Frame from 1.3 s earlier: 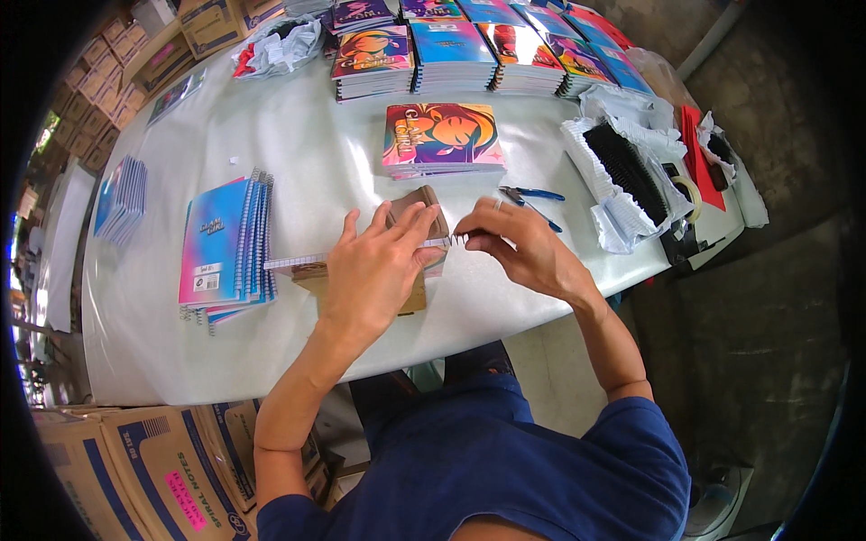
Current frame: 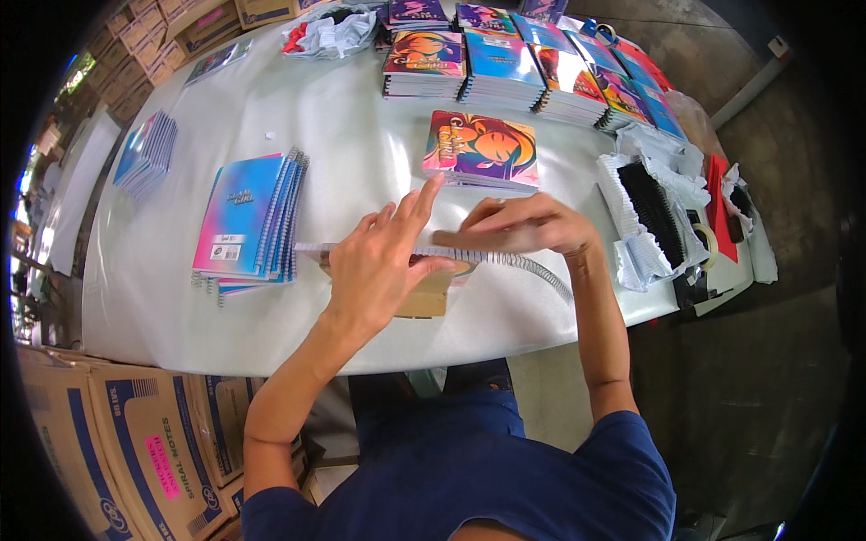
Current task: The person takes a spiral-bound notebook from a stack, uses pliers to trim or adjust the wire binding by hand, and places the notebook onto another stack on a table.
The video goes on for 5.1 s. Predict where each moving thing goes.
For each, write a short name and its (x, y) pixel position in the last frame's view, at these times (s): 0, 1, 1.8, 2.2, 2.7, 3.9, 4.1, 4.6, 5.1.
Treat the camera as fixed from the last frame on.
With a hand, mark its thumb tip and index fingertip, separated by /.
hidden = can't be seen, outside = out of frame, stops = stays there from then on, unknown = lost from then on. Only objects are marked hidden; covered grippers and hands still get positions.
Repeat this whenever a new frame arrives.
pink and blue spiral notebook: (390, 254) (384, 256) (376, 254) (382, 254) (384, 254) (375, 225) (360, 225) (209, 162) (214, 180)
wire spiral coil: (511, 261) (477, 247) (421, 245) (397, 243) (396, 243) hidden hidden hidden hidden
brown rectangular pad: (487, 239) (419, 224) (384, 209) (357, 209) (374, 199) (449, 222) stops
blue-handled pliers: (558, 228) (558, 228) (558, 228) (558, 228) (558, 228) (446, 306) (456, 292) (558, 219) (558, 219)
left hand: (447, 270)/(444, 174) (411, 264)/(390, 168) (350, 254)/(294, 178) (338, 251)/(275, 189) (327, 243)/(318, 201) (403, 281)/(421, 231) (383, 261)/(397, 215) (169, 199)/(157, 162) (171, 170)/(189, 148)
right hand: (531, 240)/(474, 228) (440, 228)/(415, 224) (384, 213)/(362, 213) (372, 197)/(349, 208) (376, 205)/(373, 194) (456, 323)/(450, 300) (464, 300)/(453, 286) (505, 195)/(527, 148) (256, 183)/(226, 162)

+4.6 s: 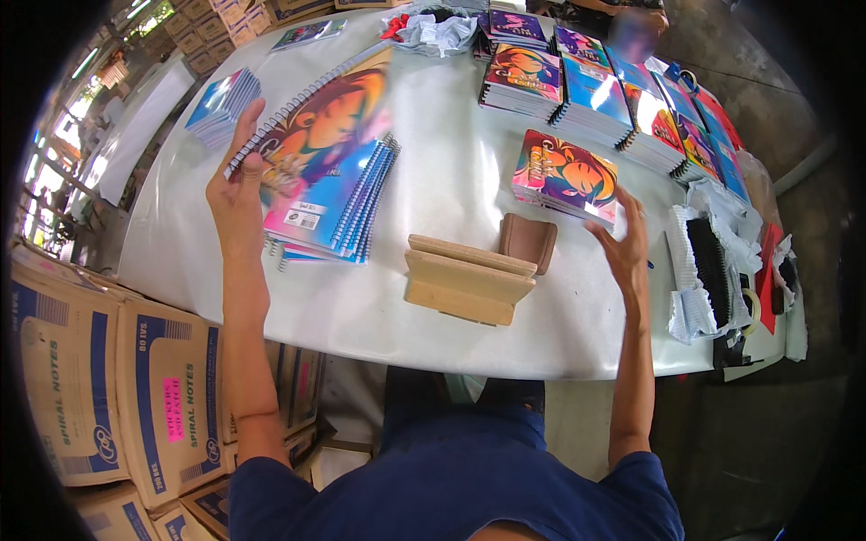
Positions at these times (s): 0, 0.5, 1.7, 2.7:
pink and blue spiral notebook: (317, 124) (312, 144) (321, 185) (321, 185)
unbound notebook with orange-haired girl cover: (567, 173) (567, 173) (586, 166) (474, 256)
left hand: (265, 149)/(255, 110) (261, 124)/(282, 107) (447, 153)/(443, 103) (381, 258)/(367, 185)
right hand: (585, 226)/(613, 186) (362, 158)/(337, 129) (628, 179)/(638, 178) (690, 234)/(692, 217)

